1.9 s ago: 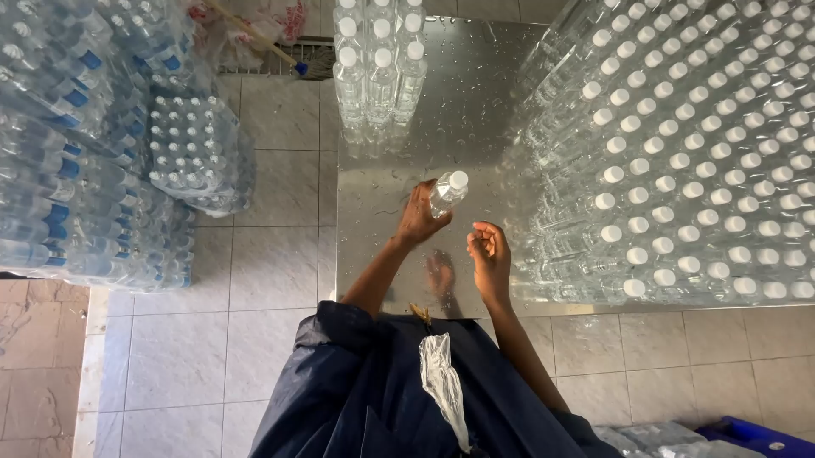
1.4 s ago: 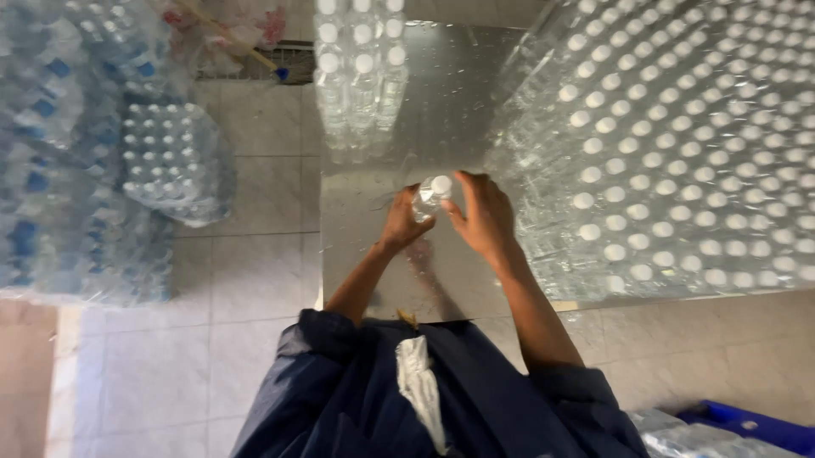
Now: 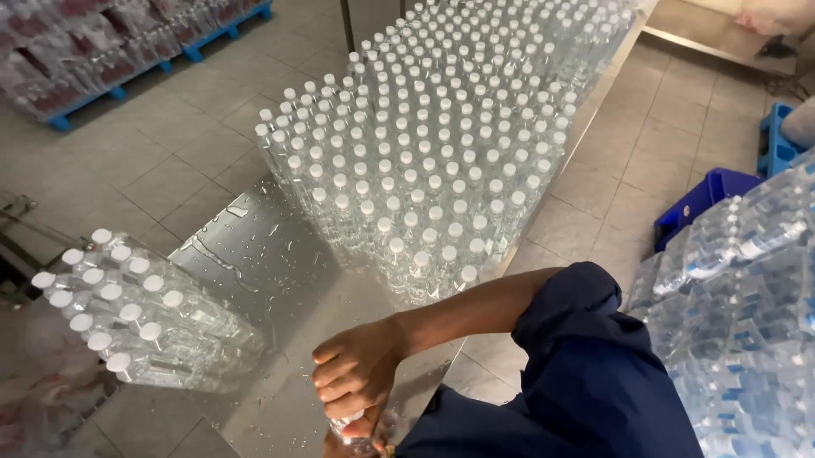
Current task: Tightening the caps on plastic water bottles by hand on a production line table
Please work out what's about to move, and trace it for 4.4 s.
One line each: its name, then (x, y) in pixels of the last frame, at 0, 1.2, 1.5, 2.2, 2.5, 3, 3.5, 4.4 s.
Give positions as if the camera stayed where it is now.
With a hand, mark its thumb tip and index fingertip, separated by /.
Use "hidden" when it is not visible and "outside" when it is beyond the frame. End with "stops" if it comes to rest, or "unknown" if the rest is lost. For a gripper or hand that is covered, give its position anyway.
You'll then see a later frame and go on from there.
clear water bottle with white cap: (349, 426) (310, 403) (311, 413) (214, 404) (201, 396) (194, 395) stops
clear water bottle with white cap: hidden hidden hidden hidden hidden (339, 229) (312, 292) (325, 328)
left hand: (363, 437)/(356, 415) (290, 434)/(265, 421) (267, 437)/(290, 425) (253, 392)/(218, 397) (236, 389)/(193, 407) (343, 247)/(318, 224) (328, 296)/(305, 289) (349, 334)/(318, 321)
right hand: (339, 429)/(352, 391) (334, 347)/(347, 356) (317, 388)/(328, 382) (201, 411)/(216, 388) (276, 343)/(284, 340) (338, 320)/(339, 318) (347, 292)/(349, 294) (324, 325)/(306, 311)

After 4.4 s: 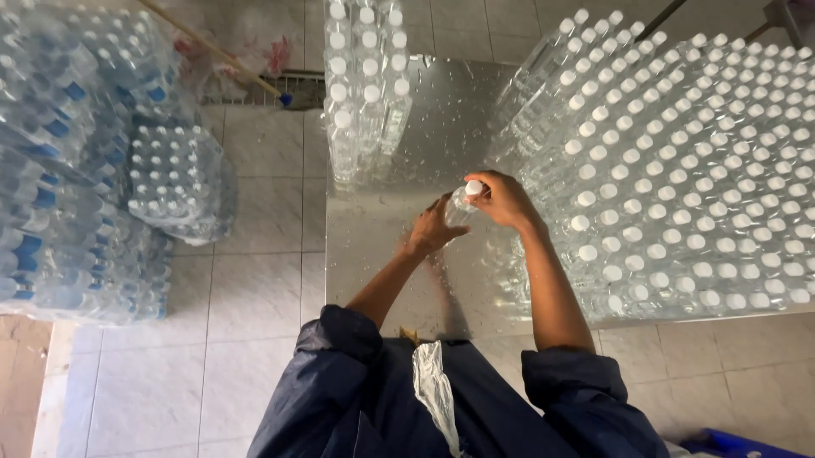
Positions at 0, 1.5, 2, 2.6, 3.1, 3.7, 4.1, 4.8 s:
clear water bottle with white cap: (462, 204) (465, 215) (460, 235) (454, 245) (448, 256) (426, 249) (440, 240) (452, 125)
left hand: (465, 226)/(453, 194) (462, 236)/(454, 202) (464, 255)/(440, 225) (406, 229)/(423, 234) (396, 251)/(397, 227) (389, 219)/(400, 235) (430, 239)/(432, 227) (453, 151)/(436, 131)
right hand: (469, 201)/(466, 178) (482, 212)/(477, 191) (468, 205)/(485, 220) (524, 221)/(529, 244) (491, 277)/(496, 264) (463, 243)/(474, 252) (459, 239)/(463, 262) (454, 104)/(475, 116)

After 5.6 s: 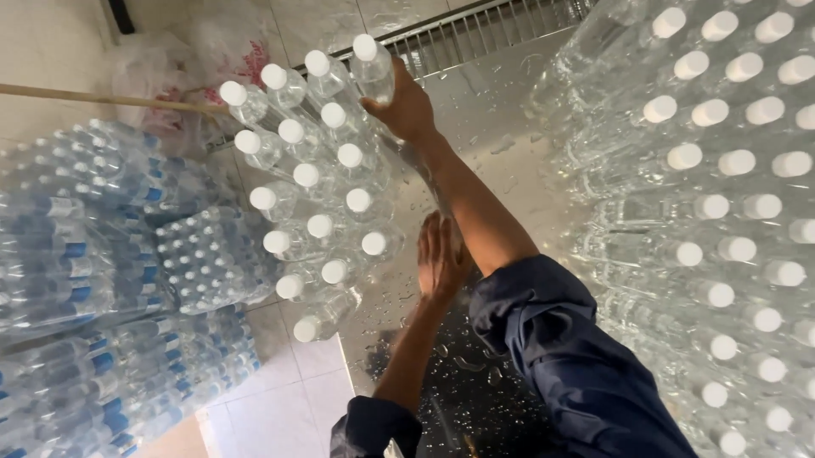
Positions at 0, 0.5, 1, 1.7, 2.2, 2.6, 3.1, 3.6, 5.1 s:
clear water bottle with white cap: hidden (592, 24) (548, 57) (495, 266) (513, 360) (521, 426) outside outside (435, 165)
left hand: (453, 245)/(446, 218) (508, 128)/(487, 92) (550, 84)/(528, 46) (507, 278)/(485, 238) (523, 347)/(503, 304) (523, 418)/(509, 360) outside/(480, 400) outside/(430, 452) (459, 292)/(453, 269)
right hand: (359, 106)/(385, 60) (456, 165)/(470, 140) (478, 185)/(476, 173) (534, 317)/(557, 281) (527, 381)/(533, 354) (520, 416)/(551, 410) outside (526, 413)/(539, 437) (414, 180)/(439, 133)

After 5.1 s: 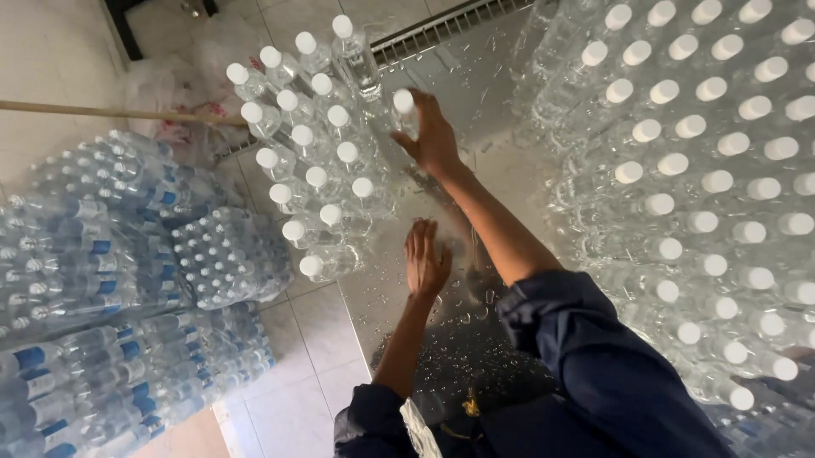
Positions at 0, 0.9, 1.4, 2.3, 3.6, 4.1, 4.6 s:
clear water bottle with white cap: (406, 117) (363, 82) stops
clear water bottle with white cap: hidden outside (454, 115) (458, 284) (491, 419) (464, 403) (478, 413)
left hand: (442, 243)/(435, 222) (443, 246)/(439, 232) (451, 240)/(424, 211) (475, 283)/(434, 237) (417, 348)/(462, 333) (405, 412)/(418, 364) (446, 431)/(448, 415)
right hand: (391, 134)/(409, 91) outside (483, 105)/(480, 82) (474, 288)/(459, 263) outside/(557, 438) (524, 346)/(543, 363) (483, 355)/(495, 376)

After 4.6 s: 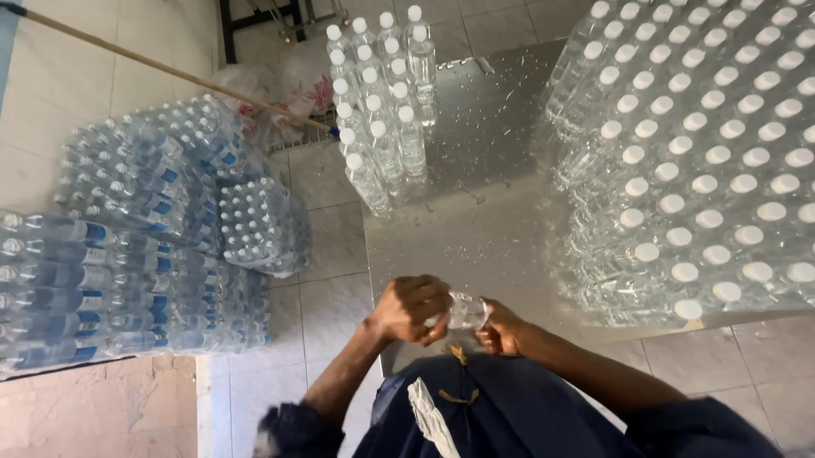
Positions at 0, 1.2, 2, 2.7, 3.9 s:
clear water bottle with white cap: (463, 313) (464, 114) (427, 86) stops
clear water bottle with white cap: hidden hidden (569, 162) (500, 219) (471, 219)
left hand: (435, 307)/(439, 298) (455, 209)/(452, 189) (542, 188)/(539, 150) (505, 230)/(491, 208) (477, 241)/(458, 210)
right hand: (475, 294)/(483, 314) (448, 131)/(476, 103) (473, 243)/(470, 232) (531, 232)/(547, 215) (500, 217)/(509, 198)

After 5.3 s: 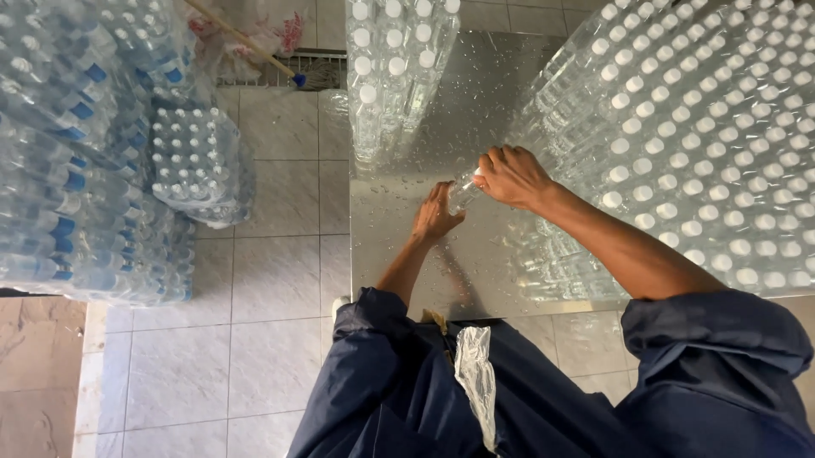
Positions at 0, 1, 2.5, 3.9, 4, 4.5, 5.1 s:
clear water bottle with white cap: (463, 191) (450, 248) (416, 167) (398, 125) stops
clear water bottle with white cap: hidden hidden hidden (543, 226) (526, 228) (451, 232) (460, 253)
left hand: (465, 213)/(457, 181) (391, 209)/(415, 224) (413, 184)/(405, 154) (534, 245)/(536, 213) (520, 244)/(517, 214) (454, 253)/(448, 218) (394, 219)/(442, 224)
right hand: (476, 176)/(498, 169) (502, 232)/(515, 247) (415, 156)/(440, 176) (524, 292)/(518, 301) (526, 289)/(521, 295) (469, 229)/(473, 212) (492, 281)/(528, 257)

